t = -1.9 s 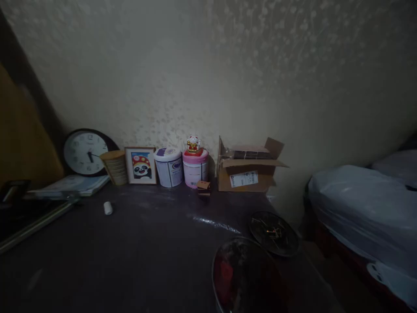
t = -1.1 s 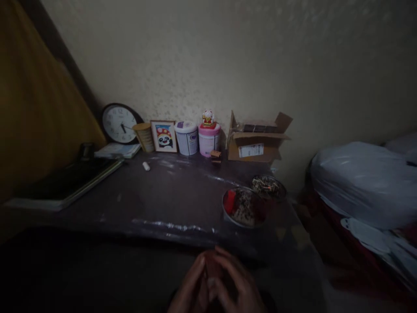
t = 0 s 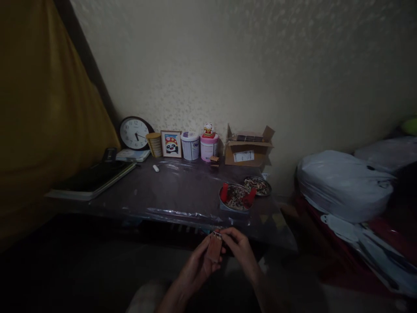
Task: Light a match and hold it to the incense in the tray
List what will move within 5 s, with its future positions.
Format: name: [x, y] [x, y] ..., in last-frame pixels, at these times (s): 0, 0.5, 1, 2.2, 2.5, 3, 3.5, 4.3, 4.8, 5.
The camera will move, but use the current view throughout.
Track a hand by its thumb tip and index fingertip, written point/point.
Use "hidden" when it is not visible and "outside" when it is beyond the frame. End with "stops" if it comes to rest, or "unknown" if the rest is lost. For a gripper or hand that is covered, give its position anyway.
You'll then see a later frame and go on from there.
small brown matchbox: [214, 247] [214, 252] [212, 255] [212, 258] [212, 259] [213, 258] [212, 256] [211, 250] [206, 248] [204, 247]
wooden matchstick: hidden hidden hidden hidden hidden [220, 249] [224, 247] [219, 237] [216, 235] [215, 235]
left hand: [210, 239]/[219, 235] [211, 241]/[220, 241] [210, 241]/[221, 243] [211, 245]/[221, 249] [212, 245]/[221, 250] [213, 247]/[222, 243] [210, 245]/[219, 239] [208, 238]/[216, 236] [203, 234]/[211, 235] [199, 233]/[207, 237]
right hand: [221, 233]/[220, 236] [221, 238]/[215, 241] [221, 245]/[218, 248] [222, 250]/[220, 254] [222, 250]/[221, 255] [222, 250]/[222, 255] [228, 246]/[227, 251] [220, 239]/[217, 240] [219, 236]/[218, 239] [217, 237]/[217, 239]

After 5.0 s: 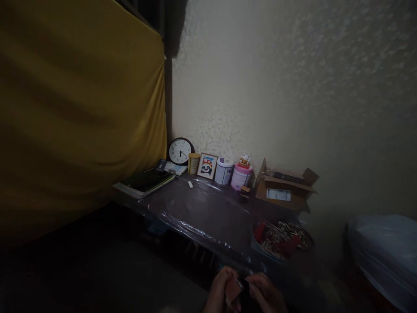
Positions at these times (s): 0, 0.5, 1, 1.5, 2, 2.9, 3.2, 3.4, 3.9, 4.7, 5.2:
small brown matchbox: [234, 290] [235, 290] [234, 290] [232, 286] [231, 285] [236, 286] [240, 286] [242, 284] [244, 282] stops
wooden matchstick: [246, 279] [244, 279] [244, 281] [245, 285] [243, 288] [243, 282] hidden hidden hidden hidden hidden
left hand: [230, 268]/[236, 278] [231, 270]/[240, 276] [232, 270]/[239, 282] [229, 267]/[234, 274] [230, 266]/[232, 273] [235, 269]/[233, 282] [239, 272]/[240, 282] [241, 276]/[241, 276] [242, 284]/[240, 272] [243, 281]/[243, 274] unknown

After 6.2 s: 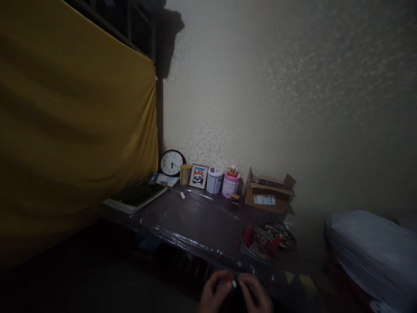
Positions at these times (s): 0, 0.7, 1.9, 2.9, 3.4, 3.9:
small brown matchbox: [231, 282] [230, 280] [213, 287] [210, 285] stops
wooden matchstick: hidden [237, 280] [263, 257] [259, 239] [257, 234] [254, 229]
left hand: [229, 283]/[229, 275] [226, 279]/[227, 274] [212, 285]/[210, 279] [207, 286]/[206, 282] stops
right hand: [240, 283]/[239, 282] [242, 284]/[239, 283] [272, 261]/[269, 264] [265, 243]/[263, 244] [262, 237]/[260, 237] [259, 233]/[259, 234]

